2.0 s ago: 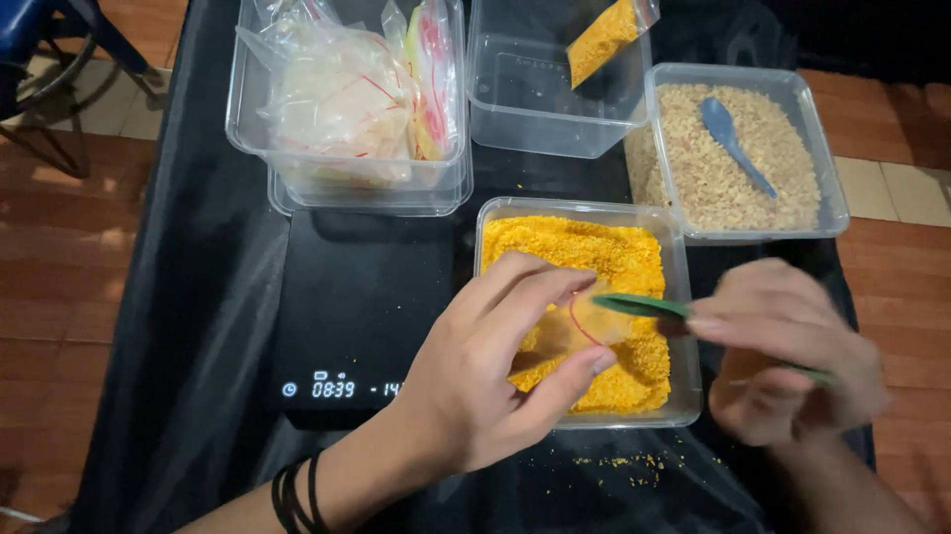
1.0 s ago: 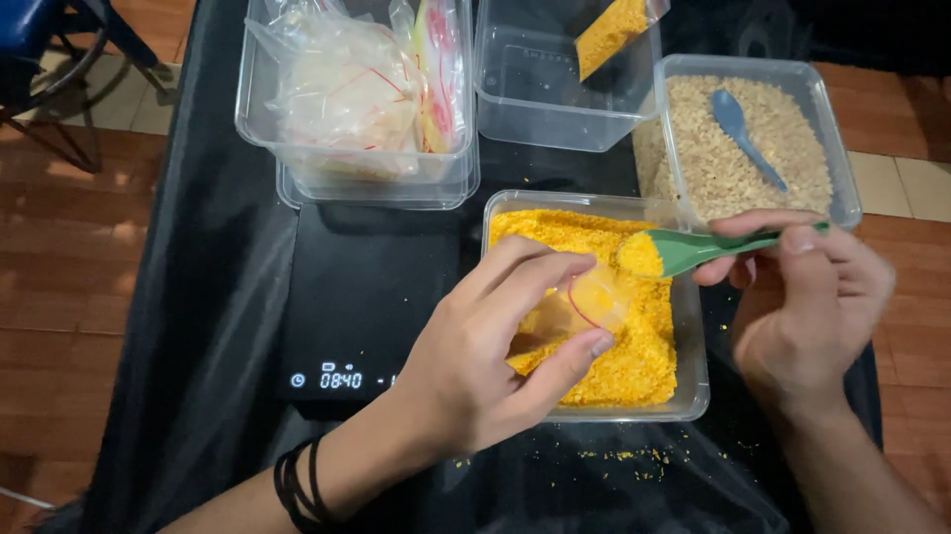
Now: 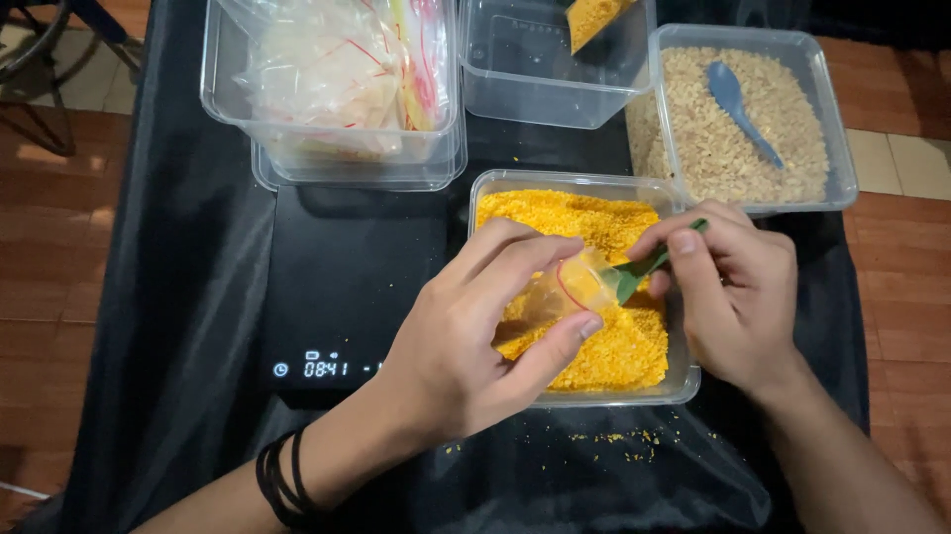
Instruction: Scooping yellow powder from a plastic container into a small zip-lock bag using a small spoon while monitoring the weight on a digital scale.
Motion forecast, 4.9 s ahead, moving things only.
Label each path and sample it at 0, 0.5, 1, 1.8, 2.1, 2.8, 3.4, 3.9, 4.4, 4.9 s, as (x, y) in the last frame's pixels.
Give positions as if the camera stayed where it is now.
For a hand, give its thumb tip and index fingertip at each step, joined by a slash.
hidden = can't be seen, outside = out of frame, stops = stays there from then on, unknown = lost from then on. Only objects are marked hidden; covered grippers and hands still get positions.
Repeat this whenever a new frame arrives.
green plastic spoon: (648, 264) (717, 242) (675, 299) (633, 267) (658, 256) (695, 294) (650, 258) (715, 244) (736, 247) (624, 246)
small clear zip-lock bag with red seal: (556, 295) (563, 296) (562, 303) (552, 272) (552, 283) (562, 296) (581, 288) (573, 289) (568, 286) (558, 281)
left hand: (587, 320)/(576, 255) (594, 323)/(580, 254) (600, 328)/(590, 259) (574, 294)/(561, 229) (587, 309)/(566, 231) (600, 320)/(587, 246) (584, 317)/(602, 245) (597, 320)/(586, 251) (590, 317)/(583, 256) (569, 304)/(580, 249)
right hand: (679, 228)/(640, 253) (778, 199)/(736, 242) (753, 341)/(676, 291) (673, 264)/(626, 253) (691, 231)/(651, 246) (787, 339)/(716, 284) (668, 244)/(627, 250) (789, 211)/(730, 240) (830, 261)/(748, 240) (656, 238)/(612, 233)

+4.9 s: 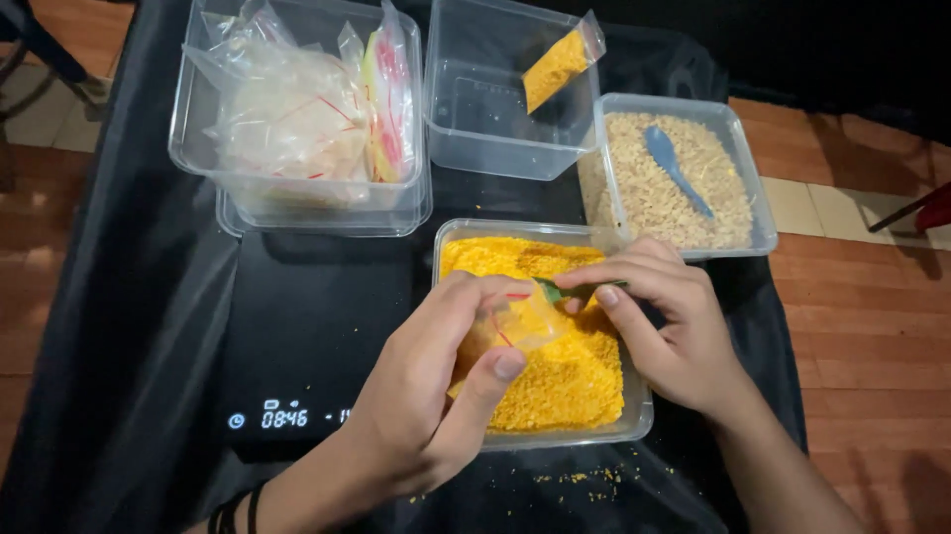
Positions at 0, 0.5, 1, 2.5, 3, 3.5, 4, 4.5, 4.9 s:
green plastic spoon: (569, 291) (645, 281) (644, 299) (586, 283) (659, 269) (644, 281) (602, 297) (649, 280) (602, 326)
small clear zip-lock bag with red seal: (505, 326) (522, 338) (518, 333) (508, 320) (520, 333) stops
left hand: (513, 349)/(527, 295) (541, 365)/(531, 306) (540, 361)/(532, 301) (517, 347)/(524, 285) (545, 364)/(530, 301) (539, 363)/(527, 297) (538, 363)/(526, 298) (545, 374)/(534, 310) (545, 372)/(529, 299)
right hand: (596, 284)/(558, 279) (693, 252)/(649, 266) (717, 334)/(664, 304) (611, 274)/(580, 265) (705, 253)/(671, 248) (670, 256)/(640, 274) (609, 275)/(582, 299) (681, 239)/(646, 270) (637, 350)/(596, 317)

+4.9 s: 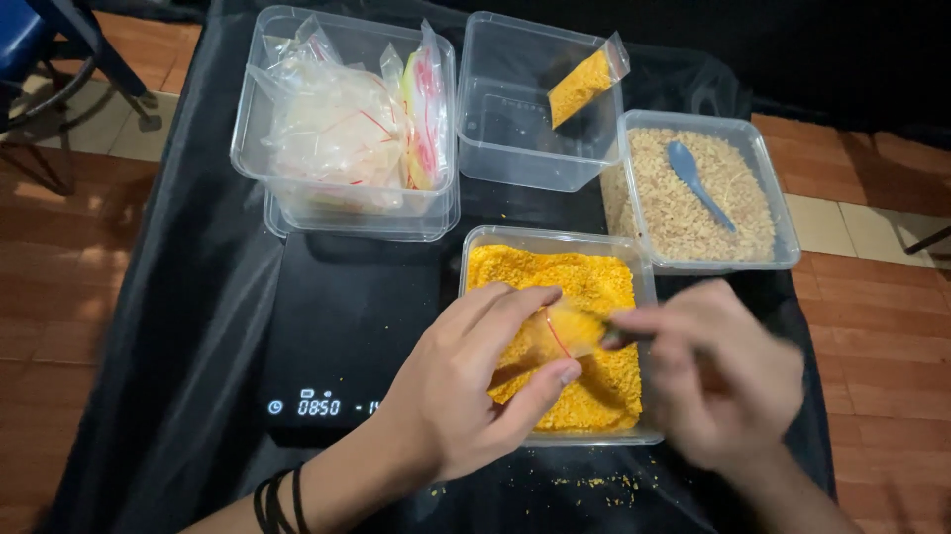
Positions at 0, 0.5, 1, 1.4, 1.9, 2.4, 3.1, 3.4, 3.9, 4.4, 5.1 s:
green plastic spoon: (624, 326) (650, 268) (624, 270) stops
small clear zip-lock bag with red seal: (547, 335) (552, 332) (545, 324) (566, 346) (623, 336) (612, 320) (613, 333) (605, 324) (595, 335) (593, 340) (613, 348)
left hand: (569, 368)/(555, 300) (562, 364)/(556, 298) (559, 351)/(552, 295) (579, 394)/(546, 321) (569, 381)/(595, 311) (525, 367)/(543, 264) (564, 379)/(584, 288) (559, 380)/(547, 261) (580, 369)/(553, 336) (566, 349)/(568, 324) (596, 398)/(562, 357)
right hand: (658, 349)/(619, 318) (683, 261)/(655, 262) (679, 287)/(711, 215) (550, 399)/(566, 325) (606, 346)/(604, 307) (624, 322)/(616, 310) (605, 342)/(600, 316) (624, 320)/(611, 309) (593, 359)/(592, 324) (605, 357)/(579, 304) (698, 330)/(637, 311)

